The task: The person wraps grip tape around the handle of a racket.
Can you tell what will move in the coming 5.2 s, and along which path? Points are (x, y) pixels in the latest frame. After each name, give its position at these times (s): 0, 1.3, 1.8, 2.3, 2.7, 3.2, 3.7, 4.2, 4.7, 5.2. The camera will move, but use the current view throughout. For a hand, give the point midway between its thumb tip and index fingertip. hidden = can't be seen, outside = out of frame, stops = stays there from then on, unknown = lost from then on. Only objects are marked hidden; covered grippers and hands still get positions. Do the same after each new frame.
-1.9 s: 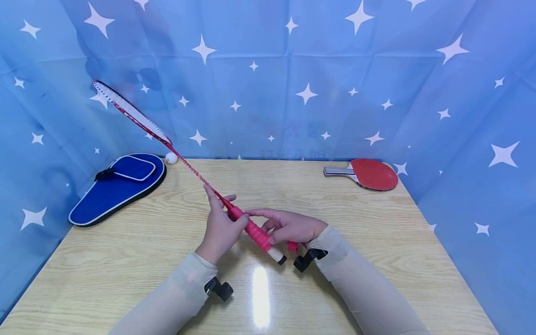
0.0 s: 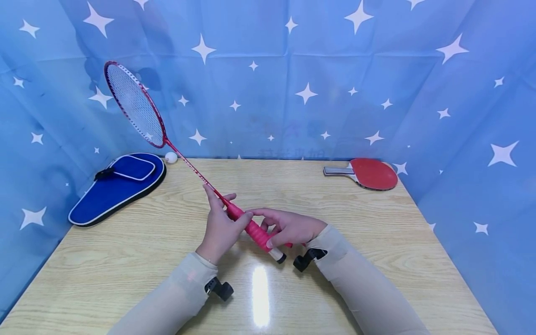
left hand: (234, 198) (232, 198) (233, 198) (231, 198) (231, 198) (230, 198) (228, 198) stops

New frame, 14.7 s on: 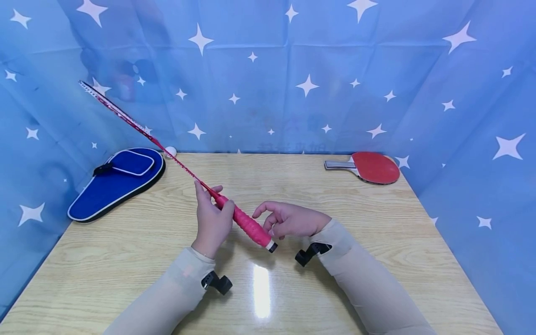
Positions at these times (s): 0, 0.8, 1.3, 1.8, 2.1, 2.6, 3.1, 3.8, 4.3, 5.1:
pink grip tape: (250, 227) (248, 224) (249, 224) (248, 224) (248, 224) (249, 224) (251, 218) (252, 217) (252, 217) (253, 206)
right hand: (268, 228) (273, 228) (272, 229) (274, 229) (274, 229) (267, 230) (273, 226) (272, 218) (272, 220) (262, 211)

